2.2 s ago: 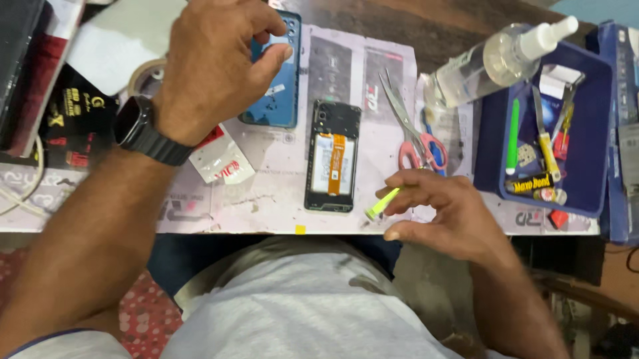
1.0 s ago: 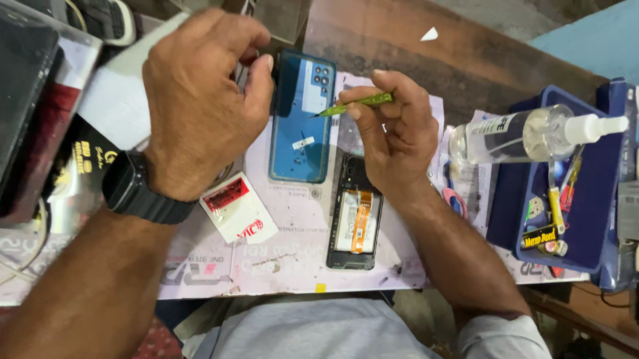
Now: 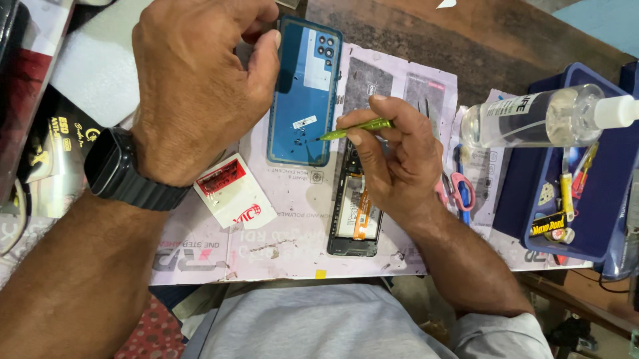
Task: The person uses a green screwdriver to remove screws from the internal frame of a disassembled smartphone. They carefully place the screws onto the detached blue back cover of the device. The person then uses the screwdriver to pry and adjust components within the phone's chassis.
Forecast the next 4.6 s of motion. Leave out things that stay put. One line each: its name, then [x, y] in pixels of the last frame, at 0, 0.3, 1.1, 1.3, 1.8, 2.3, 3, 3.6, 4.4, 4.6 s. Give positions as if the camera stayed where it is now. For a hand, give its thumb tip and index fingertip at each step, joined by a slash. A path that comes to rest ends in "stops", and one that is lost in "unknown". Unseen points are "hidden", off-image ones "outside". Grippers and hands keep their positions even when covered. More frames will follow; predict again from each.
green precision screwdriver: [349, 131] [348, 130] [392, 117] [389, 115] [396, 116] [415, 130] [439, 143] stops
left hand: [262, 40]/[264, 30] [272, 41]/[273, 30] [316, 156]/[324, 136] [319, 152]/[320, 141] [319, 143]/[318, 136] [328, 147]/[320, 136] [355, 165]/[348, 148] stops
right hand: [355, 133]/[377, 99] [354, 132]/[377, 99] [416, 110]/[435, 74] [415, 109]/[433, 73] [418, 115]/[446, 80] [431, 135]/[477, 103] [460, 147]/[513, 107] stops

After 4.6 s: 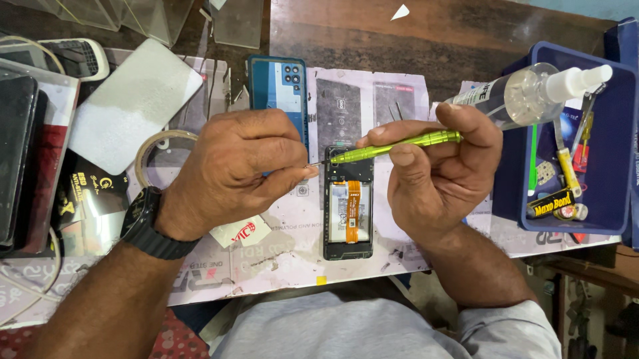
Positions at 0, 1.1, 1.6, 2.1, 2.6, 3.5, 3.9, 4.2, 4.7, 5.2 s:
green precision screwdriver: [385, 149] [391, 174] [420, 270] [404, 275] [394, 269] [379, 271] hidden hidden hidden [374, 264]
left hand: [317, 175]/[305, 166] [295, 165]/[290, 146] [331, 279]/[334, 264] [328, 285]/[341, 267] [335, 278]/[339, 267] [334, 275]/[339, 263] [333, 273]/[340, 263] [330, 276]/[339, 266] [337, 272]/[340, 267] [340, 271]/[342, 263]
right hand: [406, 150]/[446, 107] [410, 172]/[446, 140] [434, 273]/[467, 259] [402, 278]/[426, 274] [395, 269]/[417, 265] [375, 282]/[394, 269] [376, 275]/[374, 269] [373, 273]/[366, 268] [381, 268]/[369, 267] [381, 275]/[383, 257]

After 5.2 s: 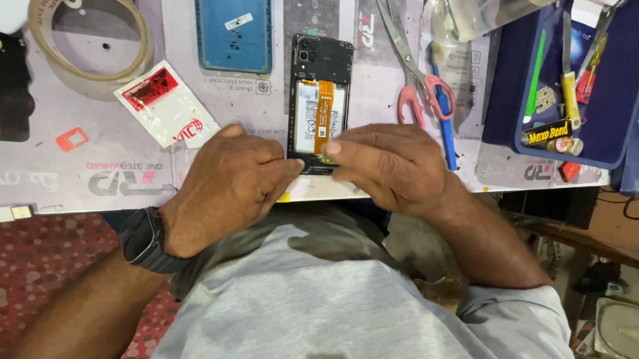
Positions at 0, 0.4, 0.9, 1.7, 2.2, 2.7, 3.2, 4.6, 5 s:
green precision screwdriver: [326, 158] [324, 158] [324, 157] hidden hidden [326, 160] [326, 157] [351, 152] [294, 26]
left hand: [295, 179]/[297, 171] [294, 180]/[297, 173] [293, 181]/[297, 171] [293, 180]/[298, 171] [295, 179]/[297, 172] [296, 180]/[299, 171] [296, 178]/[297, 172] [288, 182]/[293, 176] [285, 180]/[280, 177]
right hand: [335, 175]/[334, 146] [328, 174]/[327, 152] [333, 168]/[331, 147] [338, 163]/[326, 151] [332, 165]/[332, 146] [329, 168]/[331, 145] [335, 158]/[327, 138] [339, 158]/[346, 125] [292, 40]/outside

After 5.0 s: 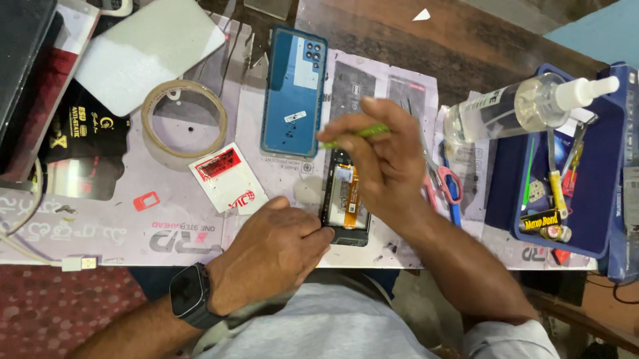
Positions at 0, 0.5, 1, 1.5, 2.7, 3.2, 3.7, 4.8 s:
green precision screwdriver: [354, 136] [322, 117] [326, 125] [344, 184] [341, 121] [335, 108] [331, 105] [356, 121]
left hand: [323, 248]/[320, 245] [320, 243]/[316, 235] [300, 207]/[298, 199] [301, 198]/[292, 187] [279, 152]/[276, 151] [276, 139]/[273, 140] [281, 139]/[271, 133] [297, 143]/[294, 140]
right hand: [348, 142]/[367, 111] [311, 122]/[325, 88] [320, 129]/[333, 96] [340, 187]/[357, 152] [330, 118]/[348, 86] [325, 106]/[343, 71] [324, 105]/[339, 72] [353, 121]/[383, 82]

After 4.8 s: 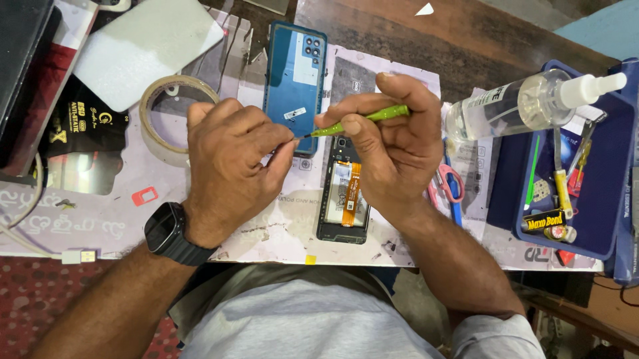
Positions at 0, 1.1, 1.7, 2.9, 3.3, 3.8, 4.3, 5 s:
green precision screwdriver: [354, 123] [359, 121] [427, 252] [410, 251] [405, 247] [392, 248] stops
left hand: [295, 144]/[291, 141] [301, 147]/[292, 142] [323, 267]/[339, 236] [324, 270]/[335, 241] [324, 263]/[338, 240] [316, 250]/[337, 237] stops
right hand: [351, 122]/[382, 83] [355, 122]/[386, 78] [423, 247]/[462, 232] [402, 251]/[431, 237] [398, 251]/[421, 234] [391, 262]/[406, 240] [392, 255]/[401, 238] [391, 251]/[402, 234]

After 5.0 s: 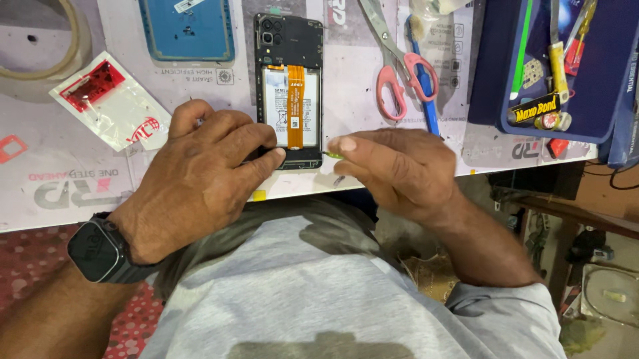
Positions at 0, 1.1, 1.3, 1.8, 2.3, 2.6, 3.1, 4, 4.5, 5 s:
green precision screwdriver: [334, 155] [334, 153] [334, 153] [335, 154] [351, 148] [334, 148] [337, 148] [342, 148] [343, 147] [285, 111]
left hand: [259, 173]/[281, 156] [258, 172]/[280, 154] [258, 171]/[279, 153] [258, 173]/[281, 154] [259, 170]/[281, 152] [252, 170]/[277, 151] [252, 172]/[270, 148] [251, 169]/[262, 154] [252, 174]/[268, 152] [243, 185]/[249, 168]
right hand: [340, 162]/[341, 134] [336, 164]/[341, 138] [344, 157]/[340, 136] [337, 156]/[346, 132] [340, 151]/[348, 126] [373, 162]/[355, 146] [351, 152]/[364, 144] [348, 149]/[352, 137] [349, 147]/[351, 137] [282, 147]/[260, 83]

